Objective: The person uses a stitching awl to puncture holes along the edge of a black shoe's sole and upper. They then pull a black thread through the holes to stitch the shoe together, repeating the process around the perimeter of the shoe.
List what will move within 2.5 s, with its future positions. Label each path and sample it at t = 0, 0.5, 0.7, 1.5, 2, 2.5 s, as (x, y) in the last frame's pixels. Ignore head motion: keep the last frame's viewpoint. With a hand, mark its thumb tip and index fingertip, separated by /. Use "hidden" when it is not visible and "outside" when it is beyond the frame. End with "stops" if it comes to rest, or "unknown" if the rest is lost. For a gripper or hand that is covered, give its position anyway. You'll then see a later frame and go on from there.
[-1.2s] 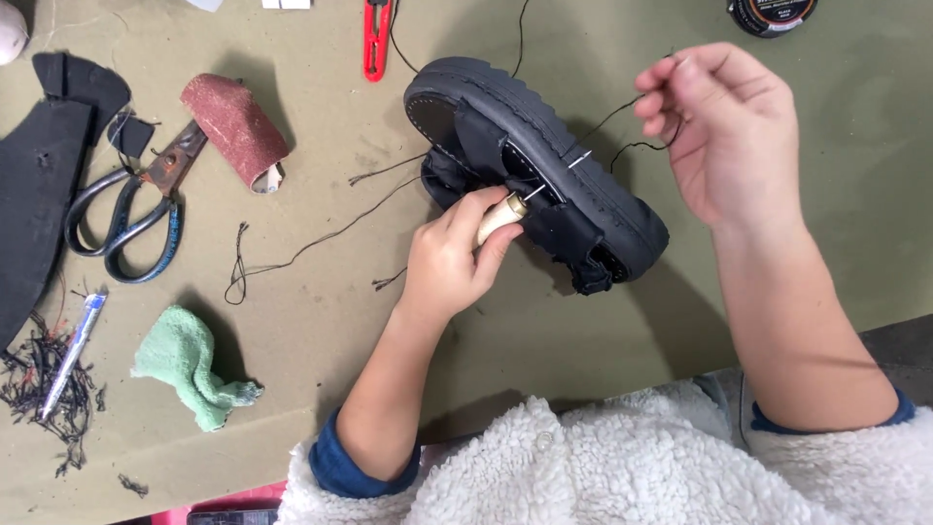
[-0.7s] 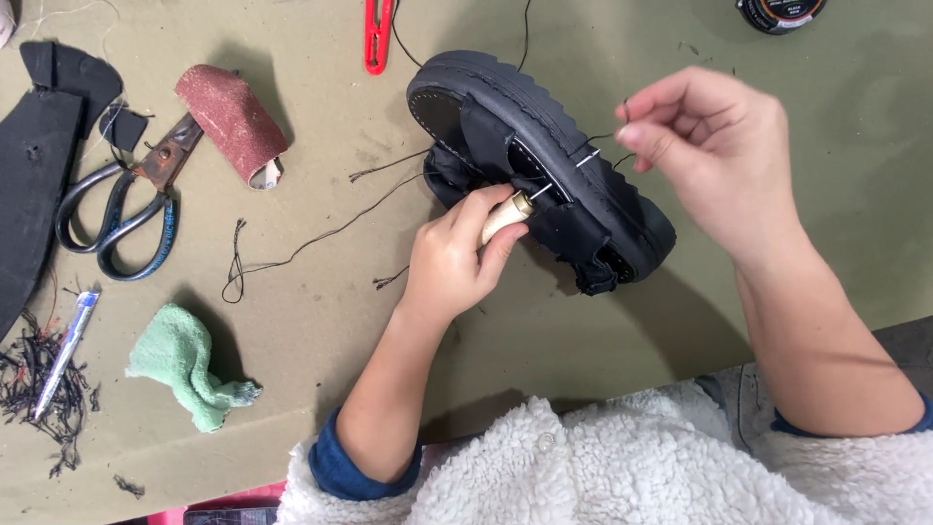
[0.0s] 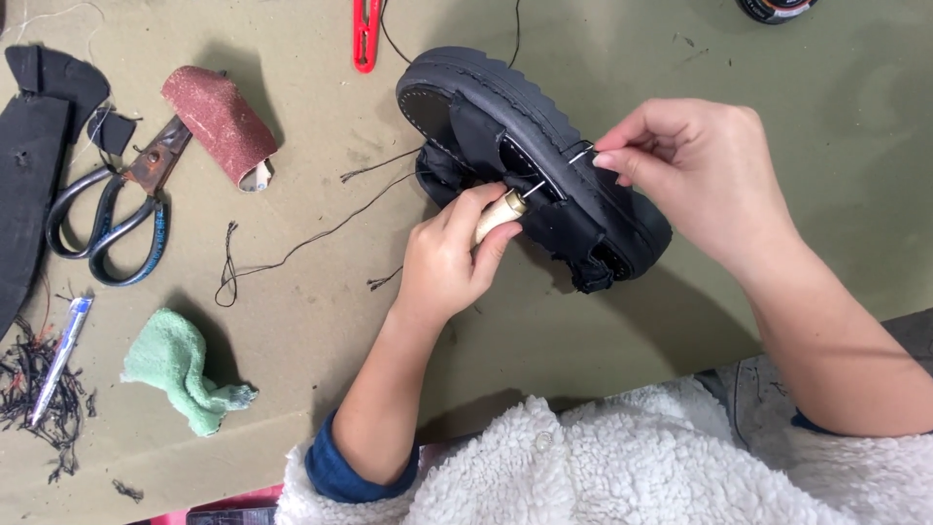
black sandal shoe: (534, 157) (526, 147) (522, 145) (527, 130) (527, 137) (531, 141)
stitching awl with wooden handle: (504, 209) (521, 207) (521, 206) (527, 200) (523, 209) (520, 218)
black thread: (589, 144) (590, 131) (588, 130) (597, 117) (597, 126) (593, 130)
left hand: (510, 224)/(499, 197) (528, 226)/(510, 194) (529, 226)/(510, 190) (532, 224)/(509, 209) (532, 235)/(502, 213) (526, 238)/(507, 230)
right hand: (602, 157)/(602, 159) (623, 141)/(603, 141) (620, 167)/(604, 142) (578, 166)/(613, 132) (578, 171)/(610, 139) (578, 172)/(606, 139)

